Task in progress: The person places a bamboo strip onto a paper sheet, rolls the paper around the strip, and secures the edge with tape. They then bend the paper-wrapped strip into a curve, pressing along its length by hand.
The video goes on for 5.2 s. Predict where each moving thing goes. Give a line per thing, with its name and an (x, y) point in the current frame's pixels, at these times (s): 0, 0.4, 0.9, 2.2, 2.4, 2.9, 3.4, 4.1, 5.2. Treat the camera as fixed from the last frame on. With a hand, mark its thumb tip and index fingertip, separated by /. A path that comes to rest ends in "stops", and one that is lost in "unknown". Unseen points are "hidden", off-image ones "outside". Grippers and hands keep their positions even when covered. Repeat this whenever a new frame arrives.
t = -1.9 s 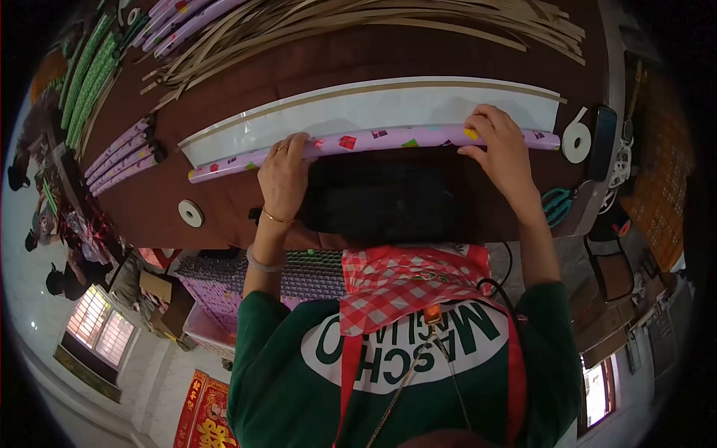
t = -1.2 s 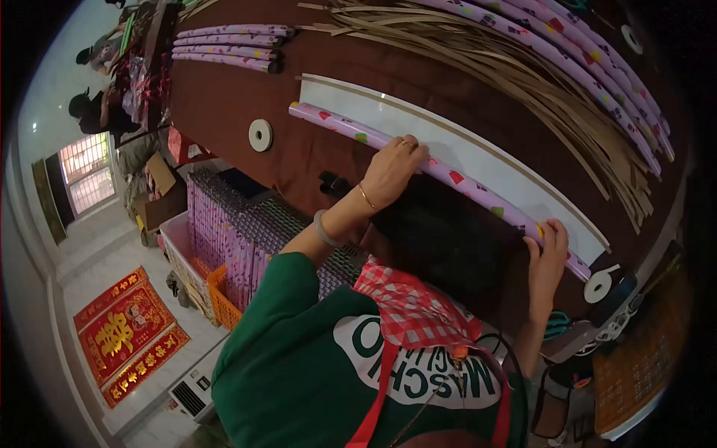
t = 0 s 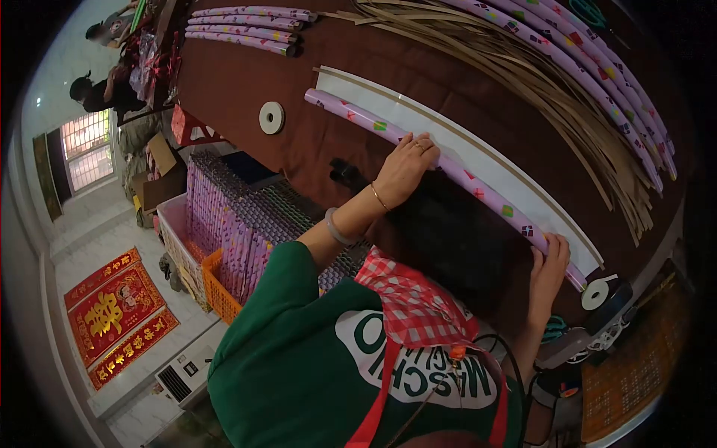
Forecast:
purple patterned wrapping paper roll: (457, 172) (460, 177) (496, 203) (504, 212) (503, 212) (501, 209) (476, 191) (465, 182) (497, 202)
right hand: (538, 248)/(549, 234) (539, 248)/(550, 233) (538, 252)/(553, 239) (543, 260)/(553, 248) (542, 260)/(553, 249) (541, 263)/(556, 250) (549, 262)/(557, 250) (548, 257)/(557, 246) (546, 263)/(560, 249)

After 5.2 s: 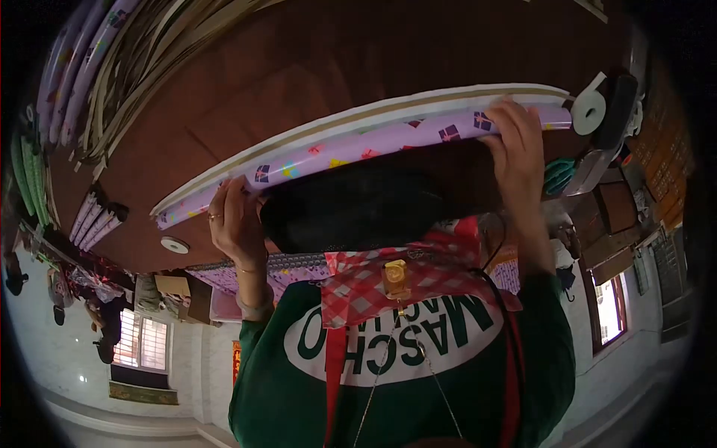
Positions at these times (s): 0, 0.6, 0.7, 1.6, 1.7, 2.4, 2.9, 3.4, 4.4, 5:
purple patterned wrapping paper roll: (347, 148) (397, 146) (375, 162) (364, 137) (363, 138) (349, 117) (350, 119) (351, 120) (352, 117) (368, 134)
thin bamboo strip: (342, 121) (342, 121) (342, 121) (342, 121) (342, 121) (342, 121) (362, 117) (365, 117) (362, 116) (378, 124)
right hand: (487, 136)/(491, 111) (528, 156)/(548, 154) (545, 159)/(560, 157) (489, 141)/(492, 123) (488, 140)/(491, 122) (592, 115)/(592, 101) (576, 101)/(580, 99) (575, 96)/(577, 98) (579, 93)/(582, 87) (509, 135)/(517, 120)

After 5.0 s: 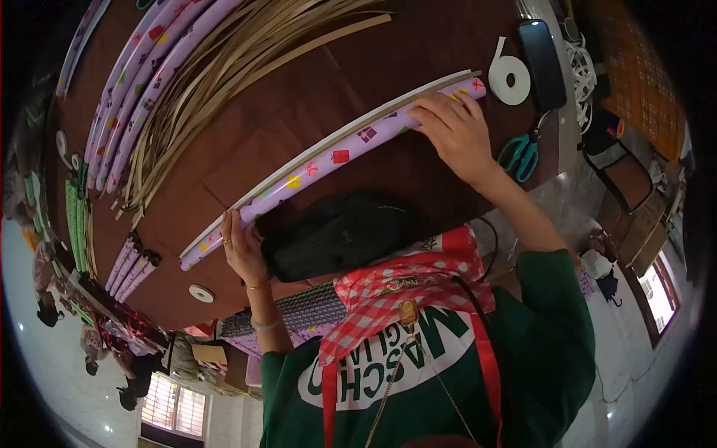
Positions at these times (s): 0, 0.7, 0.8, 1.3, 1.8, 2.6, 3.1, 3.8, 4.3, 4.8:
purple patterned wrapping paper roll: (317, 167) (321, 164) (321, 163) (315, 166) (312, 167) (314, 160) (302, 166) (298, 165) (313, 211) (344, 209)
left hand: (248, 225)/(236, 212) (247, 227)/(235, 211) (246, 226)/(235, 210) (246, 226)/(232, 208) (244, 222)/(235, 215) (247, 216)/(231, 205) (253, 214)/(229, 203) (249, 206)/(239, 190) (305, 241)/(312, 224) (349, 208)/(351, 190)
right hand: (424, 130)/(419, 114) (477, 70)/(484, 66) (478, 69)/(485, 66) (479, 66)/(487, 63) (486, 63)/(490, 61) (488, 72)/(477, 52) (360, 143)/(347, 137) (352, 142)/(340, 128) (416, 150)/(449, 100) (348, 201)/(361, 133)

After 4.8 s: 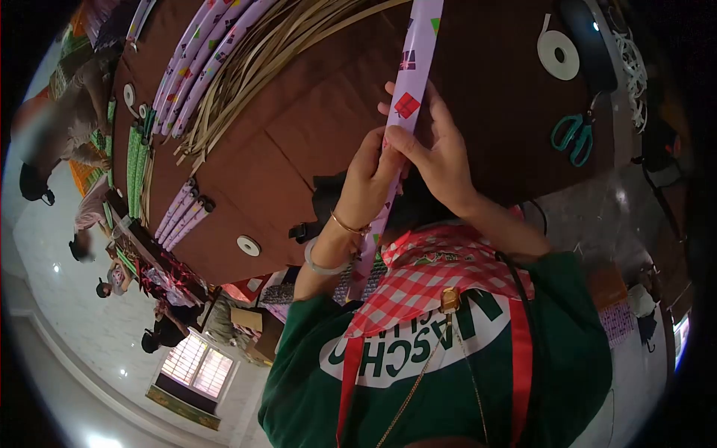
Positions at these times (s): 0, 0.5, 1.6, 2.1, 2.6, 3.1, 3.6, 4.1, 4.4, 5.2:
purple patterned wrapping paper roll: (392, 146) (395, 145) (398, 148) (397, 148) (391, 145) (404, 145) (407, 145) (417, 145) (428, 141) (431, 127)
left hand: (397, 146)/(401, 133) (400, 156)/(397, 140) (402, 152)/(409, 149) (404, 164)/(384, 134) (398, 161)/(377, 136) (406, 164)/(389, 146) (409, 166)/(400, 151) (413, 172)/(395, 152) (416, 176)/(411, 161) (411, 181)/(395, 162)
right hand: (394, 131)/(411, 77) (424, 125)/(415, 80) (440, 106)/(439, 62) (390, 101)/(433, 31) (368, 87)/(427, 21) (390, 43)/outside (384, 33)/outside (411, 17)/outside outside outside

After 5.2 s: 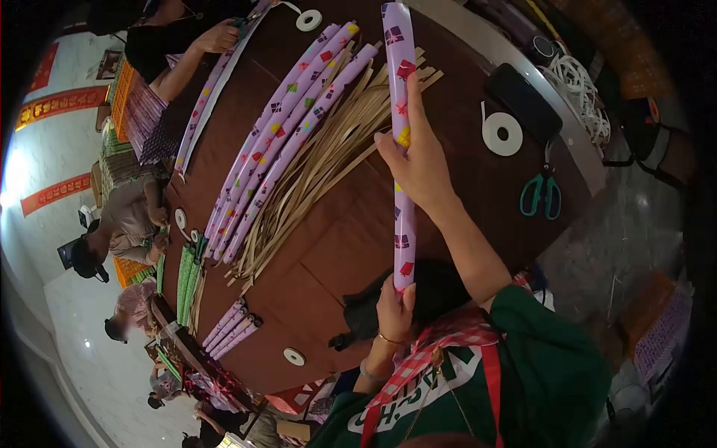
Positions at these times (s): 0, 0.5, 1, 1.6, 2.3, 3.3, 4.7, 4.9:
purple patterned wrapping paper roll: (404, 246) (406, 244) (403, 241) (386, 241) (376, 227) (375, 213) (391, 244) (391, 246)
left hand: (411, 285)/(398, 274) (409, 296)/(412, 286) (403, 298)/(408, 289) (379, 299)/(378, 286) (403, 174)/(391, 183) (393, 196)/(376, 198) (406, 232)/(393, 230) (405, 236)/(392, 234)
right hand: (383, 135)/(420, 76) (389, 122)/(397, 87) (408, 125)/(397, 82) (412, 119)/(394, 97) (416, 121)/(412, 97) (435, 84)/(428, 83) (444, 102)/(461, 93) (445, 106)/(465, 97)

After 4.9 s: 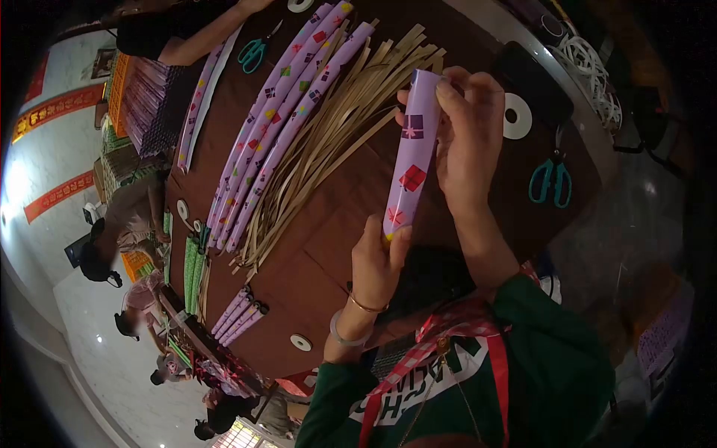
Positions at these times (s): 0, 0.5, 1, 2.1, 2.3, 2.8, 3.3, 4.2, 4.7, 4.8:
purple patterned wrapping paper roll: (390, 241) (373, 247) (376, 248) (385, 250) (382, 254) (362, 289) (369, 334) (320, 339) stops
left hand: (406, 226)/(392, 224) (377, 203)/(377, 218) (384, 204)/(383, 213) (390, 219)/(395, 228) (388, 226)/(395, 234) (361, 251)/(379, 262) (377, 314)/(391, 321) (401, 295)/(397, 290) (398, 293)/(397, 283) (397, 292)/(395, 282)
right hand: (447, 88)/(470, 78) (392, 140)/(415, 96) (394, 138)/(367, 115) (415, 90)/(379, 111) (405, 81)/(381, 112) (382, 209)/(344, 180) (437, 298)/(419, 315) (412, 290)/(399, 271) (409, 277)/(403, 257) (409, 282)/(406, 260)

